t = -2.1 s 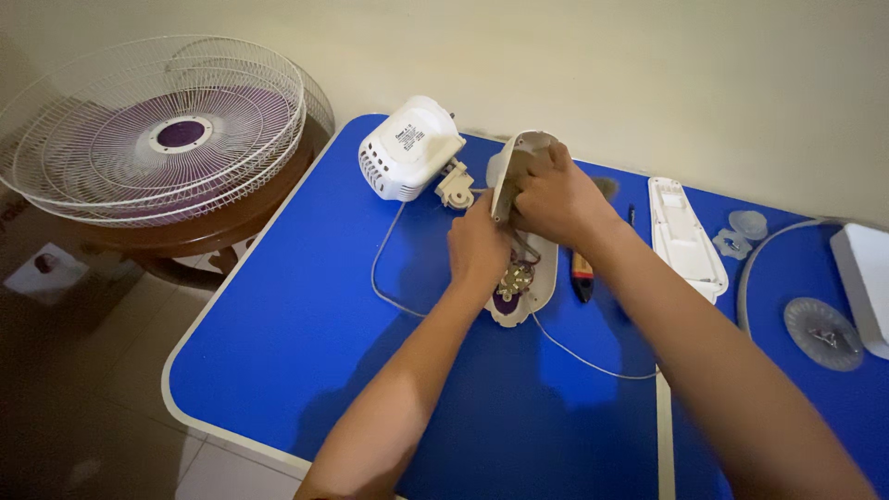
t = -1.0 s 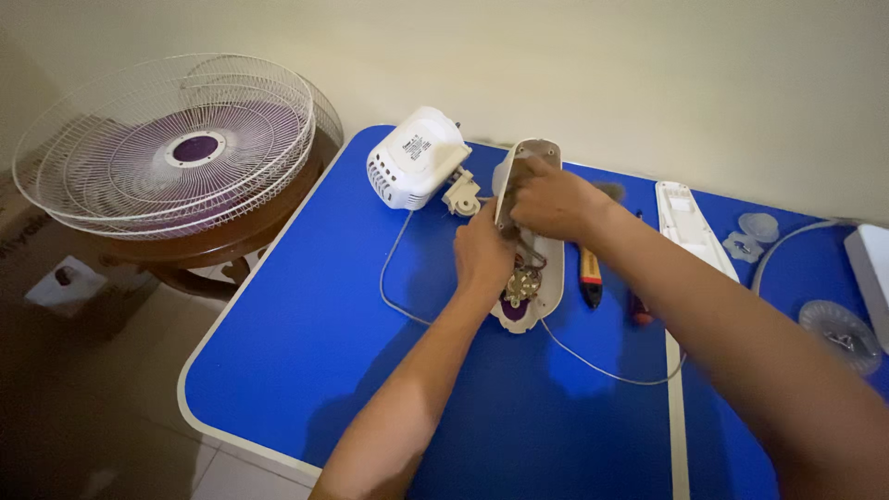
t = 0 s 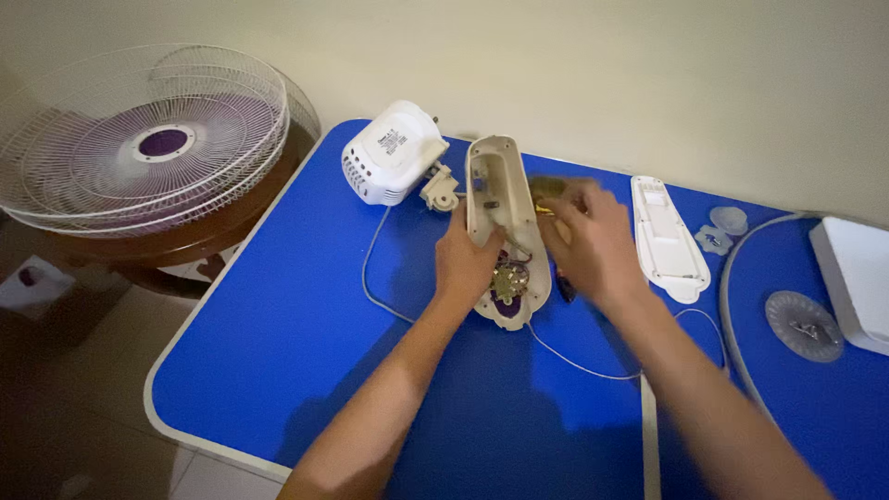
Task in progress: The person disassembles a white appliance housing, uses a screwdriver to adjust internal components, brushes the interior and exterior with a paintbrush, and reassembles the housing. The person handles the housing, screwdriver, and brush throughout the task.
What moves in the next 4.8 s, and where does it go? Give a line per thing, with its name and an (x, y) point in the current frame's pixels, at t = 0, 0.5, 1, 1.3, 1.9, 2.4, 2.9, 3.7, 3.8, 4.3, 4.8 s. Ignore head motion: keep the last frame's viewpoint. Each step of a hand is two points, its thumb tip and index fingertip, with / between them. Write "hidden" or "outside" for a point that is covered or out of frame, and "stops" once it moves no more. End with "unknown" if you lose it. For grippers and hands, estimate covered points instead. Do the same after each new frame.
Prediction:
left hand: (501, 228)/(472, 199) (481, 229)/(467, 199) (480, 234)/(465, 196) (481, 234)/(469, 197) (469, 243)/(460, 201) (472, 243)/(462, 201) (471, 247)/(463, 205) (482, 249)/(465, 203) (486, 250)/(470, 200) (487, 236)/(472, 204) (468, 225)/(470, 202)
right hand: (542, 225)/(542, 199) (504, 251)/(492, 223) (507, 259)/(497, 214) (509, 258)/(500, 214) (509, 258)/(498, 205) (507, 254)/(488, 203) (507, 261)/(488, 207) (602, 242)/(603, 221) (650, 241)/(651, 234) (702, 268)/(704, 259) (694, 248)/(700, 240)

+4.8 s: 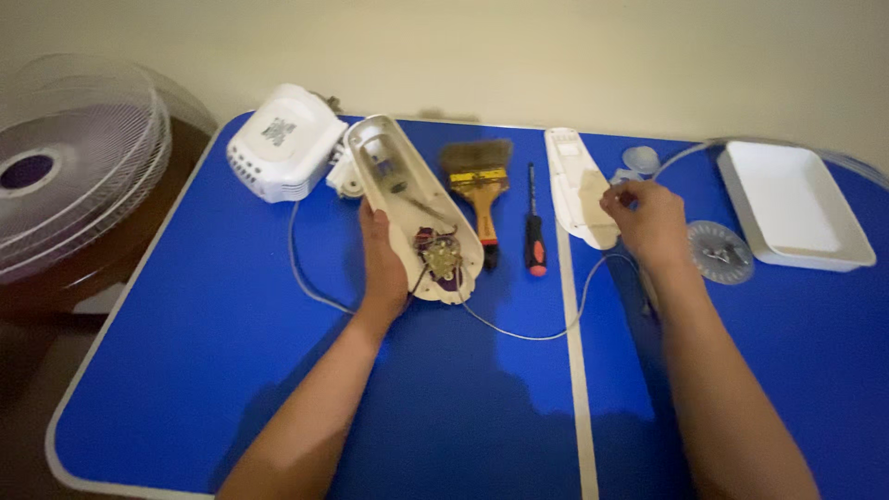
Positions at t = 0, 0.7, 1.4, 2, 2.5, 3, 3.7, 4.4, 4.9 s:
white fan base housing with wiring: (415, 211) (406, 207) (409, 210) (421, 216) (422, 223) stops
black and red screwdriver: (535, 229) (535, 229) (535, 229) (535, 229) (537, 215) (520, 182) (488, 203) (444, 196) (447, 193)
right hand: (602, 201)/(607, 192) (401, 191)/(395, 180) (408, 208)/(402, 199) (505, 195)/(515, 188) (542, 234)/(558, 233) (575, 152)/(564, 168) (526, 185)/(529, 191) (458, 206)/(472, 171) (470, 174)/(485, 150)

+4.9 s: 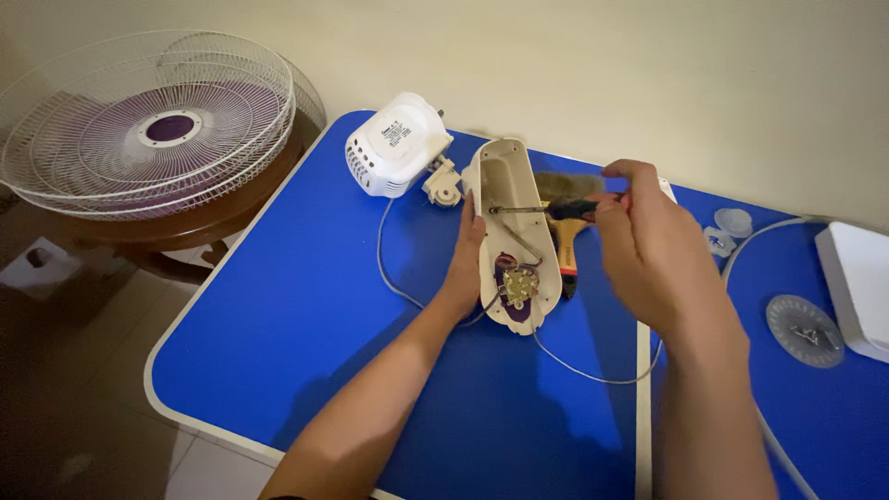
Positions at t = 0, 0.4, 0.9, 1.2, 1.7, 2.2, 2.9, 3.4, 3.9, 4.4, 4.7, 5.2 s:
black and red screwdriver: (563, 208) (565, 211) (562, 214) (560, 216) (563, 213) (567, 213) (574, 214) (581, 217) (576, 219) (574, 217) (578, 212) (581, 214)
right hand: (597, 194)/(612, 175) (600, 193)/(604, 188) (594, 201)/(593, 174) (592, 197)/(593, 181) (593, 208)/(603, 194) (601, 204)/(612, 193) (607, 223)/(610, 217) (608, 226)/(619, 219) (599, 220)/(619, 212) (576, 215)/(608, 227) (573, 217)/(591, 198) (579, 212)/(589, 181)

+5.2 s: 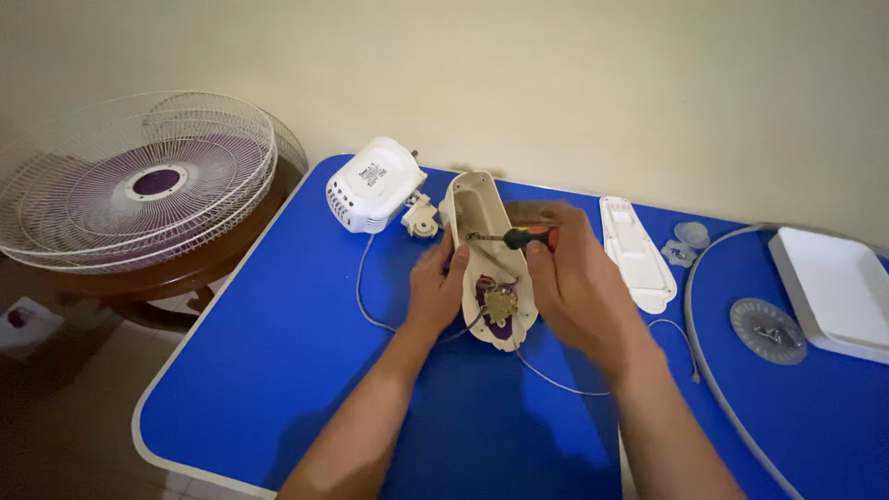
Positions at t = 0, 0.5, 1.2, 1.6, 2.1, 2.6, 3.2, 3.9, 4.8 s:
white fan base housing with wiring: (489, 260) (486, 258) (488, 258) (491, 253) (499, 258) (507, 264) (538, 271) stops
black and red screwdriver: (517, 237) (518, 235) (519, 242) (517, 238) (543, 227) (559, 236) (588, 238) (579, 257) (570, 254)
white fan motor head: (375, 185) (375, 185) (375, 185) (375, 185) (375, 185) (375, 185) (424, 193) stops
left hand: (464, 250)/(453, 224) (457, 251)/(439, 216) (461, 253)/(445, 217) (463, 251)/(448, 216) (474, 254)/(457, 218) (480, 259)/(468, 222) (510, 265)/(497, 226) stops
right hand: (530, 236)/(538, 208) (536, 233)/(547, 216) (542, 234)/(558, 222) (531, 230)/(553, 242) (582, 221)/(579, 213) (598, 228)/(598, 225) (618, 232)/(624, 227) (600, 274)/(599, 257) (591, 267)/(590, 248)

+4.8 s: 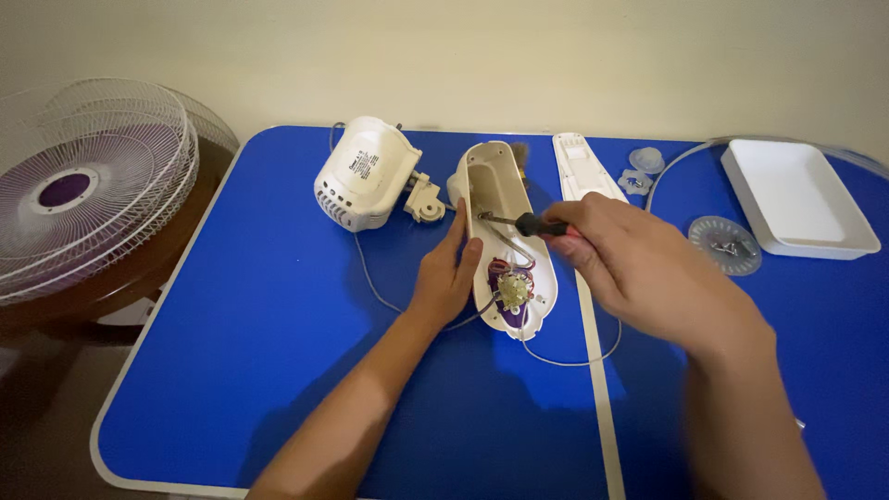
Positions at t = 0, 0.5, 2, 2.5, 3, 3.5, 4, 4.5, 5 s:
black and red screwdriver: (532, 225) (548, 212) (599, 292) (612, 191) (579, 195) (571, 187) (572, 187) (571, 203) (567, 203)
right hand: (556, 238)/(554, 215) (589, 195)/(601, 210) (576, 308)/(594, 319) (612, 207)/(618, 182) (593, 184)/(616, 163) (584, 182)/(603, 163) (590, 194)/(611, 171) (598, 197)/(618, 202) (620, 188)/(616, 186)

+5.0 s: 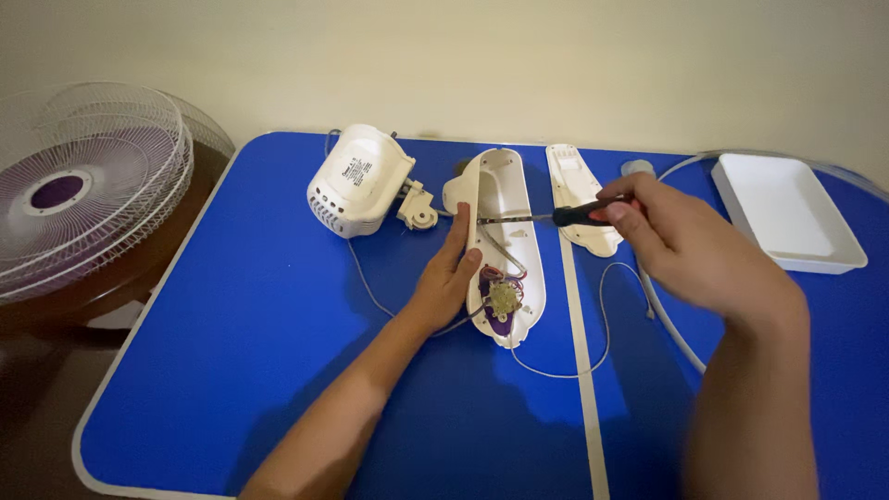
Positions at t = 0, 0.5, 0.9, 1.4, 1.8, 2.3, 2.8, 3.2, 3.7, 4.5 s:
black and red screwdriver: (565, 215) (558, 217) (560, 212) (553, 208) (560, 195) (561, 198) (560, 198) (566, 193) (556, 202) (545, 208)
right hand: (617, 202)/(612, 200) (598, 181)/(609, 197) (599, 215)/(604, 199) (590, 176)/(607, 221) (603, 185)/(609, 176) (598, 189)/(605, 182) (593, 187)/(603, 175) (603, 165)/(614, 183) (599, 175)/(618, 180) (564, 213)/(576, 186)

